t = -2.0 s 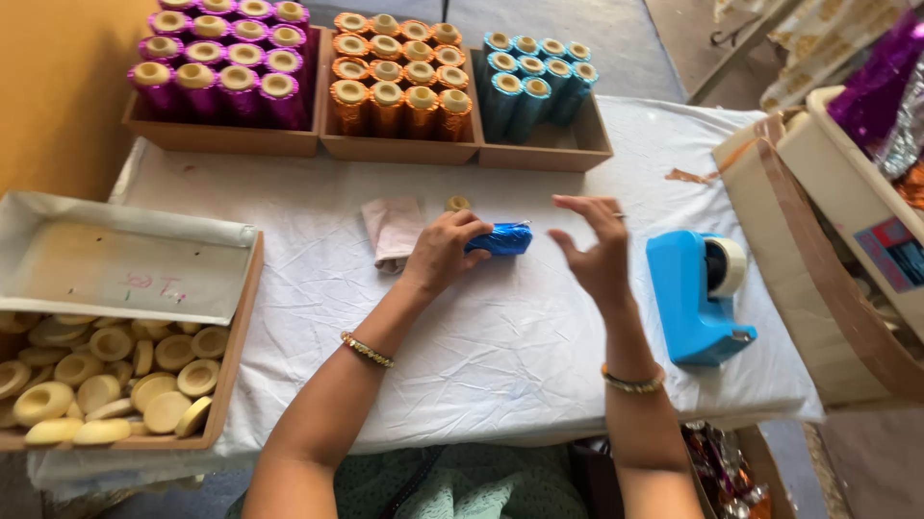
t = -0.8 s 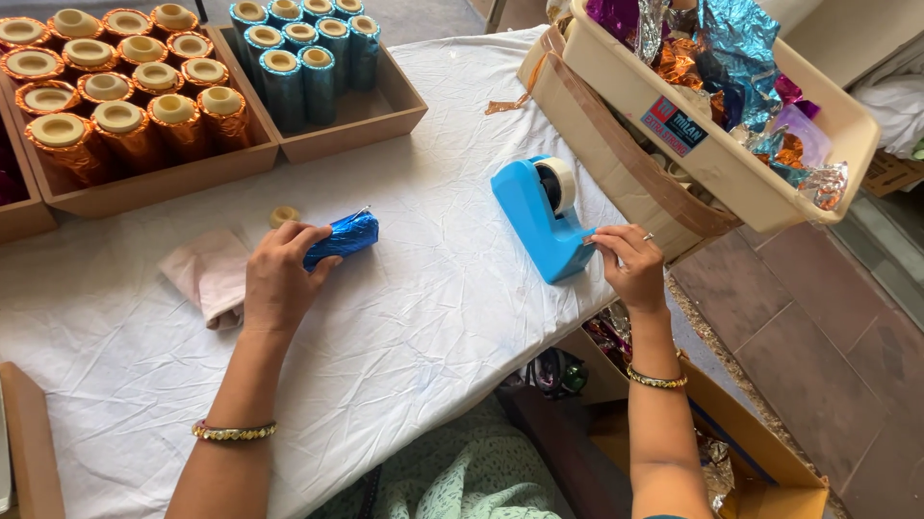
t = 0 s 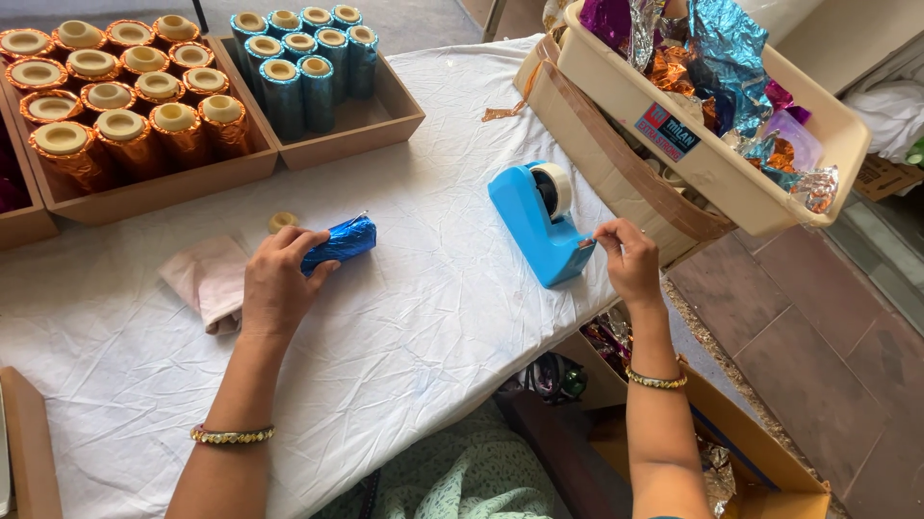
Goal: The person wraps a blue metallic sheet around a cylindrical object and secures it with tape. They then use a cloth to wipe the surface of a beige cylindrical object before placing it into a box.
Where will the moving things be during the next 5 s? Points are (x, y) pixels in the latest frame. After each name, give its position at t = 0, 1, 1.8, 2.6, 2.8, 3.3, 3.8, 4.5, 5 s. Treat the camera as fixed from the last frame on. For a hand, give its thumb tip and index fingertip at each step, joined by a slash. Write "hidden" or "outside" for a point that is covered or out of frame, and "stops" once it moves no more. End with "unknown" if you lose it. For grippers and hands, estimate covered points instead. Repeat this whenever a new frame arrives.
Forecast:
right hand: (597, 231)/(600, 232) (585, 256)/(601, 248) (592, 248)/(593, 258) (592, 256)/(594, 266) (566, 256)/(573, 260) (341, 226)/(335, 225) (352, 249)/(333, 232) (338, 219)/(343, 221) (343, 226)/(348, 221)

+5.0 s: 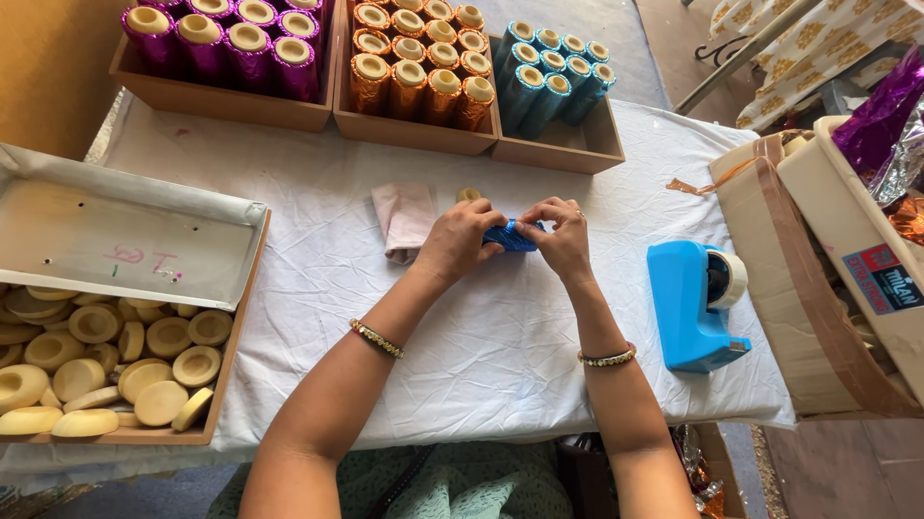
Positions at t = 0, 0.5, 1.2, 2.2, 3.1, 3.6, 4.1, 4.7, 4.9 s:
blue foil-wrapped cylinder: (511, 236) (508, 236) (491, 221) (516, 199) (501, 209) (504, 209) (534, 193) (527, 162) (525, 162)
left hand: (500, 251)/(502, 227) (499, 248)/(501, 224) (495, 212)/(479, 187) (473, 207)/(487, 199) (463, 227)/(480, 199) (449, 202)/(469, 179) (469, 208)/(483, 182) (462, 216)/(478, 211) (459, 217)/(475, 212)
right hand: (516, 223)/(522, 221) (512, 260)/(514, 230) (490, 233)/(494, 187) (514, 217)/(521, 194) (496, 230)/(501, 199) (496, 230)/(503, 196) (518, 213)/(527, 188) (517, 177)/(530, 153) (513, 178)/(530, 152)

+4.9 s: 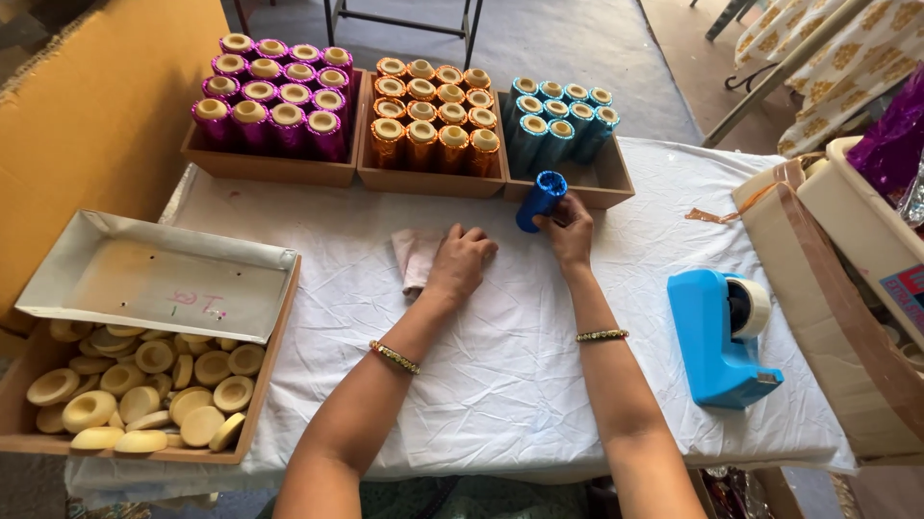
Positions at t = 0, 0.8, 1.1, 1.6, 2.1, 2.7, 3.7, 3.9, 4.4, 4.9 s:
pale pink cloth: (414, 259) (414, 259) (414, 259) (459, 251) (503, 243) (507, 256) (511, 259) (522, 254) (505, 264) (512, 266)
beige round disc: hidden (492, 258) (497, 278) (506, 262) hidden hidden hidden hidden hidden hidden
left hand: (481, 257)/(496, 251) (493, 259)/(491, 223) (474, 233)/(468, 211) (466, 293)/(459, 247) (521, 247)/(528, 244) (475, 251)/(499, 244) (478, 247)/(503, 240) (482, 245)/(515, 239) (487, 243)/(512, 238) (500, 259)/(500, 239)
right hand: (532, 217)/(547, 192) (498, 279)/(494, 252) (505, 280)/(503, 271) (506, 265)/(513, 262) (505, 263)/(502, 269) (494, 277)/(487, 264) (498, 290)/(491, 259) (503, 276)/(493, 256) (495, 292)/(489, 271) (503, 278)/(504, 258)

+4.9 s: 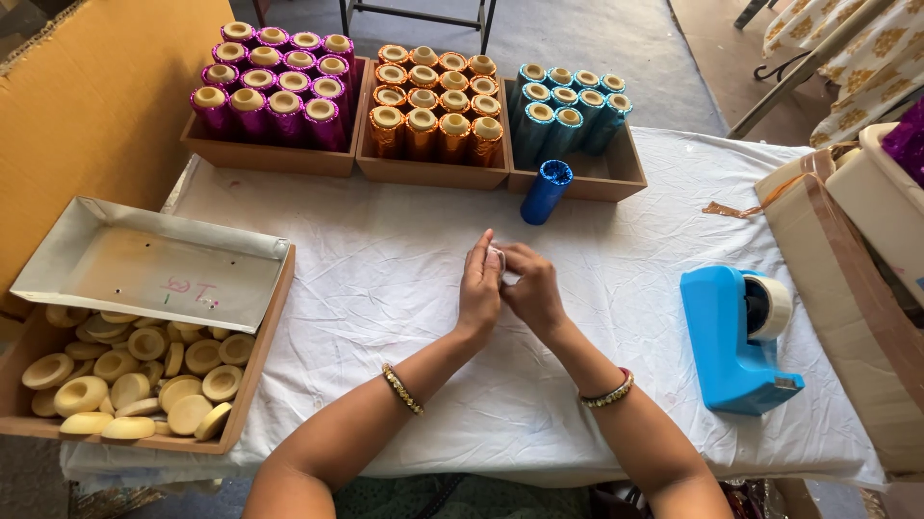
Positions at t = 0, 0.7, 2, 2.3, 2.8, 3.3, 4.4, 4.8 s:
pale pink cloth: (497, 258) (500, 270) (497, 247) (504, 261) (497, 252) (485, 282) (490, 278) (492, 277)
left hand: (489, 252)/(491, 231) (496, 258)/(493, 234) (491, 244)/(505, 232) (498, 241)/(515, 247) (497, 249)/(504, 229) (474, 233)/(507, 233) (495, 242)/(510, 235) (483, 241)/(505, 235)
right hand: (492, 272)/(492, 251) (498, 267)/(496, 250) (498, 267)/(497, 243) (487, 286)/(486, 273) (501, 263)/(502, 240) (485, 276)/(486, 250) (487, 285)/(485, 270) (491, 276)/(491, 253)

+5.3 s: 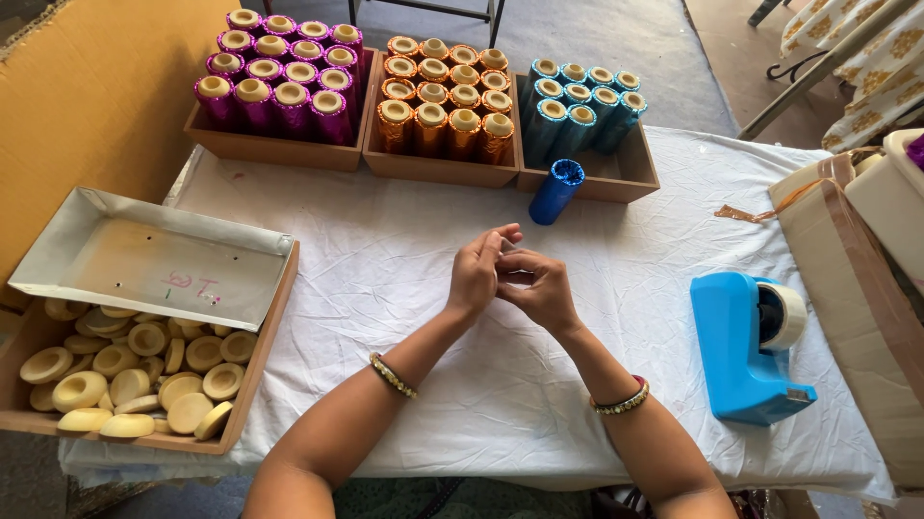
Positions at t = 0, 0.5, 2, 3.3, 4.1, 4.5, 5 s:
pale pink cloth: (502, 277) (506, 278) (489, 270) (498, 274) (497, 256) (506, 276) (487, 285)
right hand: (492, 282)/(491, 262) (499, 269)/(501, 248) (492, 277)/(489, 259) (507, 270)/(499, 254) (490, 287)/(484, 260) (509, 261)/(507, 241) (490, 289)/(487, 267)

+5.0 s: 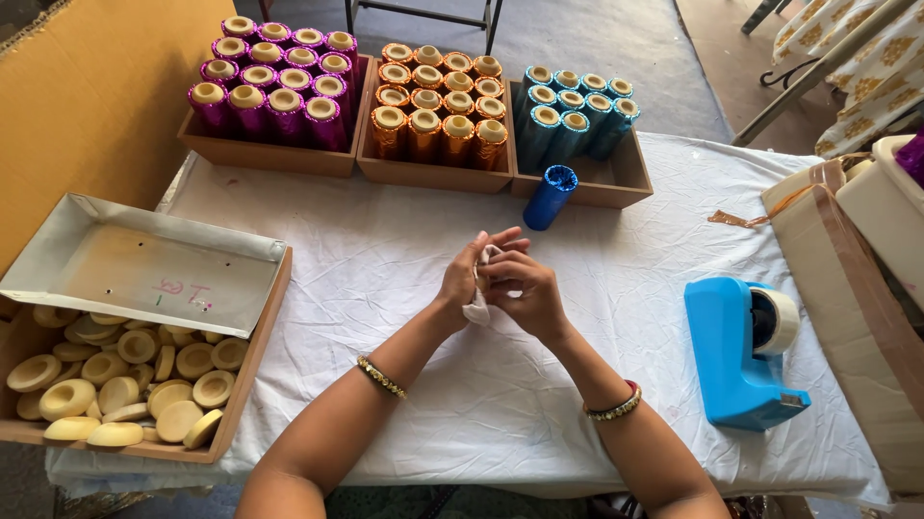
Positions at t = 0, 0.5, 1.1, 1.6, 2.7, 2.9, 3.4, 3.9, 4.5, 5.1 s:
pale pink cloth: (481, 288) (492, 273) (500, 295) (484, 270) (506, 295) (495, 279) (514, 265) (496, 242) (519, 280) (514, 260)
left hand: (479, 232)/(518, 233) (471, 235)/(498, 222) (496, 237)/(515, 252) (452, 229)/(472, 223) (495, 261)/(518, 268) (474, 234)/(500, 242) (507, 246)/(525, 237) (528, 269)/(531, 249) (511, 251)/(521, 247) (520, 255)/(523, 243)
right hand: (484, 292)/(480, 271) (494, 274)/(505, 258) (499, 277)/(500, 266) (506, 272)/(505, 247) (509, 270)/(506, 252) (514, 263)/(511, 244) (505, 268)/(507, 270) (501, 277)/(505, 278) (511, 268)/(512, 259) (516, 262)/(517, 249)

